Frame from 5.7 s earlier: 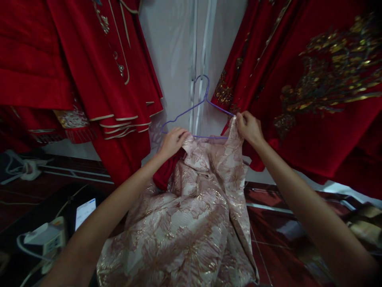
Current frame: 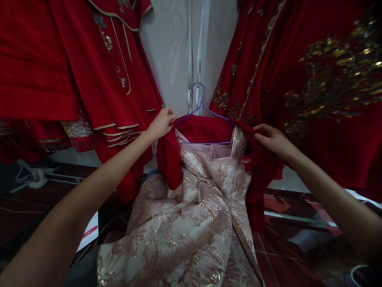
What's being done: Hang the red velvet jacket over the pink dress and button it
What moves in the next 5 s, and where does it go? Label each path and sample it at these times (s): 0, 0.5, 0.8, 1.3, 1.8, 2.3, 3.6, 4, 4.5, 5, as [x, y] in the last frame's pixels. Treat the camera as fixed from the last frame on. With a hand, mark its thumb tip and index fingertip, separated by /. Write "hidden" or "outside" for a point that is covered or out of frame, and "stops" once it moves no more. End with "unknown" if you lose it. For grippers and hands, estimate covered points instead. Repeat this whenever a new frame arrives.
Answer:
red velvet jacket: [204, 134] [204, 139] [203, 144] stops
left hand: [173, 125]/[176, 125] [190, 143]/[193, 143] [198, 149]/[197, 147] [202, 148]/[200, 144] [202, 150]/[203, 147] [203, 151]/[205, 147] [207, 151]/[207, 152] [206, 152]/[209, 152] [196, 159]/[199, 161] [202, 170]/[205, 166]
right hand: [255, 138]/[252, 132] [226, 141]/[228, 139] [203, 149]/[205, 145] [210, 147]/[210, 142] [208, 148]/[209, 145] [210, 147]/[210, 145] [210, 149]/[211, 144] [207, 163]/[215, 143] [211, 171]/[214, 160] [233, 161]/[232, 157]

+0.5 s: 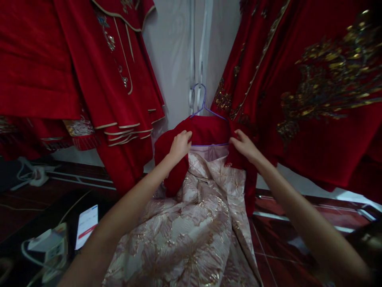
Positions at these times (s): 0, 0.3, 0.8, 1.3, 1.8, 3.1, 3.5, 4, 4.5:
left hand: [191, 143]/[193, 143] [198, 150]/[197, 147] [202, 148]/[201, 144] [203, 150]/[204, 147] [203, 151]/[205, 147] [208, 151]/[207, 152] [206, 152]/[209, 152] [196, 159]/[199, 162] [202, 170]/[205, 166]
right hand: [227, 142]/[228, 140] [203, 149]/[205, 145] [210, 148]/[210, 142] [209, 148]/[210, 145] [210, 148]/[210, 145] [210, 149]/[211, 144] [207, 163]/[215, 143] [211, 171]/[214, 160] [233, 161]/[232, 158]

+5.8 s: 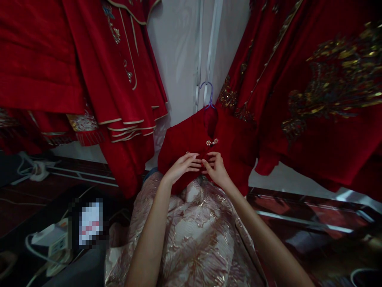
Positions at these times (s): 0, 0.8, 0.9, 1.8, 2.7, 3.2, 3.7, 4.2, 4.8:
left hand: [195, 156]/[200, 155] [202, 163]/[201, 155] [194, 158]/[191, 154] [193, 162]/[190, 156] [179, 162]/[181, 160] [188, 185]/[185, 178] [196, 174]/[194, 171] [193, 178]/[194, 177] [192, 179]/[193, 177]
right hand: [203, 160]/[208, 156] [206, 165]/[211, 160] [207, 165]/[213, 159] [196, 158]/[196, 151] [208, 165]/[206, 165] [207, 180]/[207, 177] [211, 179]/[211, 174] [196, 174]/[196, 172] [196, 175]/[196, 174]

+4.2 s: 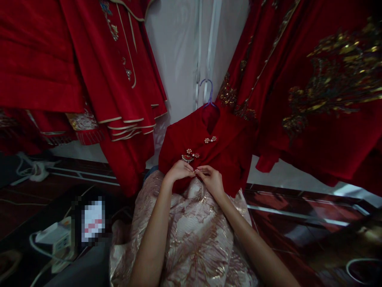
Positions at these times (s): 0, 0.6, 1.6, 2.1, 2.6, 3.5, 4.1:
left hand: [195, 175]/[195, 174] [194, 176]/[194, 174] [195, 180]/[195, 174] [196, 177]/[193, 174] [196, 177]/[192, 174] [188, 154]/[190, 154] [197, 149]/[201, 150]
right hand: [198, 171]/[198, 169] [198, 173]/[197, 171] [210, 168]/[209, 167] [198, 178]/[201, 175] [196, 176]/[198, 175] [213, 178]/[213, 178] [218, 185]/[217, 182]

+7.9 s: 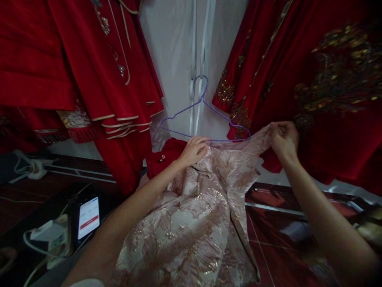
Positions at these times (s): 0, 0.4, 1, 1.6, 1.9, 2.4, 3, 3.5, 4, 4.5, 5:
pink brocade dress: [197, 215] [198, 215] [195, 209] [195, 209] [196, 209] [196, 208] [197, 207] [201, 212] [196, 214] stops
red velvet jacket: [164, 159] [164, 159] [164, 159] [164, 159] [164, 159] [164, 159] [163, 163] [179, 130] [177, 143] [171, 137] [180, 133]
left hand: [207, 148]/[208, 151] [213, 142]/[219, 140] [158, 135]/[160, 139] [162, 132]/[163, 133] [161, 133]/[163, 133] [174, 119]/[176, 122] [166, 145]/[167, 146] [191, 99]/[190, 99] [184, 109]/[182, 115] [180, 106]/[182, 111] [178, 107]/[180, 114]
right hand: [272, 124]/[273, 125] [236, 113]/[236, 112] [241, 110]/[240, 109] [241, 110]/[239, 109] [240, 110]/[239, 109] [239, 112]/[237, 111] [238, 112]/[237, 112] [237, 115]/[237, 115] [210, 128]/[212, 132] [201, 130]/[198, 134] [219, 119]/[219, 113]

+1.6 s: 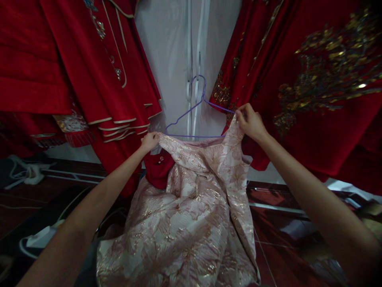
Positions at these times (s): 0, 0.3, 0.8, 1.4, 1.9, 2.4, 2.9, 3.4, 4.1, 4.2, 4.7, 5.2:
red velvet jacket: [159, 169] [159, 169] [159, 169] [161, 165] [173, 134] [173, 146] [168, 141] [177, 136] [205, 132] [205, 133] [206, 133] [198, 133]
purple wire hanger: [204, 112] [204, 113] [203, 113] [202, 113] [202, 114] [199, 114] [198, 114] [198, 113] [200, 112] [200, 112] [201, 113] [199, 99]
left hand: [160, 134]/[161, 136] [159, 135]/[161, 136] [171, 122]/[174, 124] [164, 147]/[165, 148] [187, 101]/[186, 101] [181, 112]/[179, 118] [177, 108]/[179, 113] [175, 109]/[177, 116] [179, 116]/[178, 124] [179, 117]/[178, 124] [181, 119]/[184, 121] [179, 133]/[180, 129]
right hand: [237, 112]/[235, 110] [236, 112]/[235, 110] [235, 113]/[234, 112] [234, 113]/[233, 114] [233, 117]/[233, 116] [207, 130]/[209, 134] [199, 132]/[195, 136] [216, 121]/[216, 115] unknown

